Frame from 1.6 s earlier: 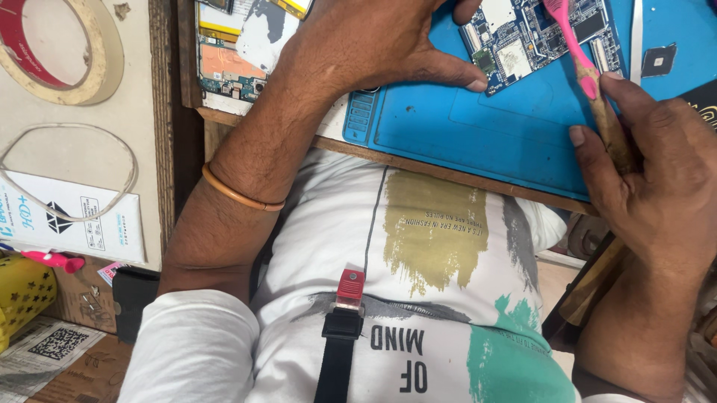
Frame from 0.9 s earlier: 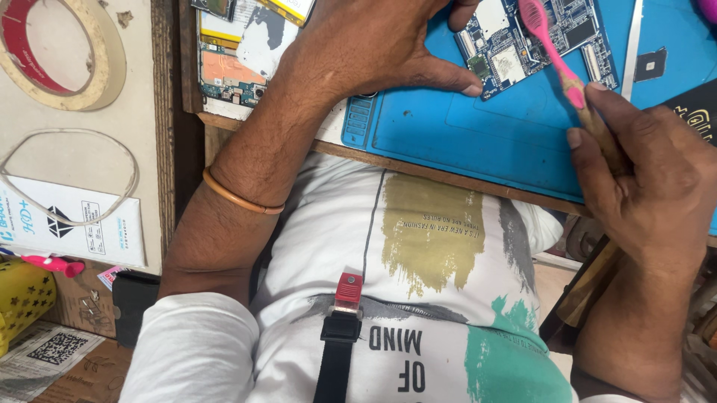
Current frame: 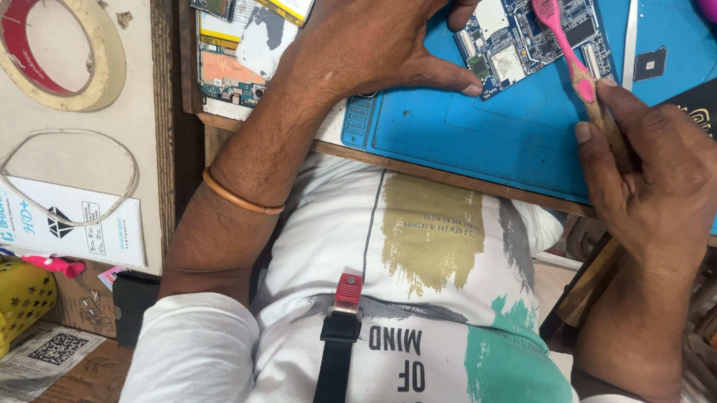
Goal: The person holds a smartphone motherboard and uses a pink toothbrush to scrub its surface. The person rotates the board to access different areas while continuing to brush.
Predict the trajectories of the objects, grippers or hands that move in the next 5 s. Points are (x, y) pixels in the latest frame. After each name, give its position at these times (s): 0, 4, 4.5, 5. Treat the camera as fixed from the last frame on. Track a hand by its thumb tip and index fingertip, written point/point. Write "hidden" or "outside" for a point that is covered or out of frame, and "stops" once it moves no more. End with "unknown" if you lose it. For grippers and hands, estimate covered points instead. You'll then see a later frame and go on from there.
pink toothbrush: (583, 82) (561, 93) stops
left hand: (465, 99)/(437, 29) (473, 99)/(448, 30) (466, 87)/outside (474, 95)/outside
right hand: (588, 128)/(610, 91) (565, 136)/(586, 104) (567, 136)/(582, 101) (566, 137)/(589, 102)

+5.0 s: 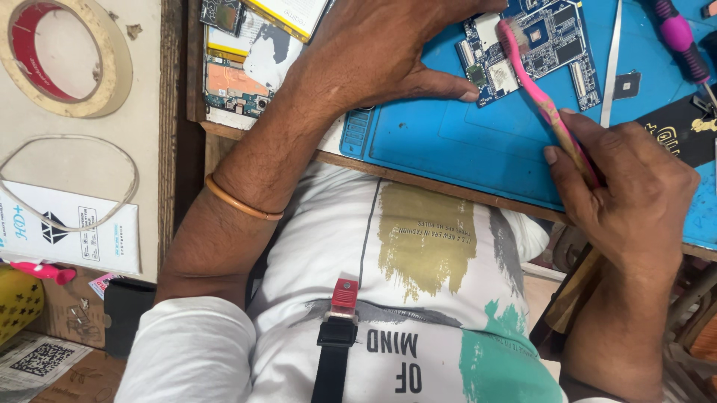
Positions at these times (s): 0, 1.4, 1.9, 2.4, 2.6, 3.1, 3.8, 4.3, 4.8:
pink toothbrush: (547, 107) (568, 99) (579, 90) (559, 99) (599, 82) (571, 96) (558, 100) stops
left hand: (469, 108)/(492, 3) (440, 89)/outside (468, 83)/outside (476, 84)/outside (476, 82)/outside (478, 89)/outside (476, 91)/outside stops
right hand: (552, 148)/(573, 117) (586, 137)/(599, 112) (597, 130)/(606, 99) (581, 139)/(591, 110) (613, 125)/(621, 99) (590, 129)/(598, 106) (576, 140)/(590, 117) (570, 140)/(588, 111) (569, 139)/(585, 109)

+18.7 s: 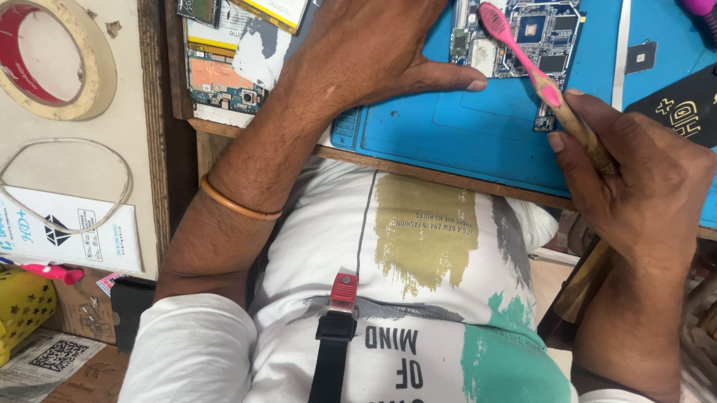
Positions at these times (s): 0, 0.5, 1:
pink toothbrush: (547, 90) (562, 79) (568, 76)
right hand: (559, 133)/(581, 94) (575, 126)/(597, 91) (573, 127)/(600, 100)

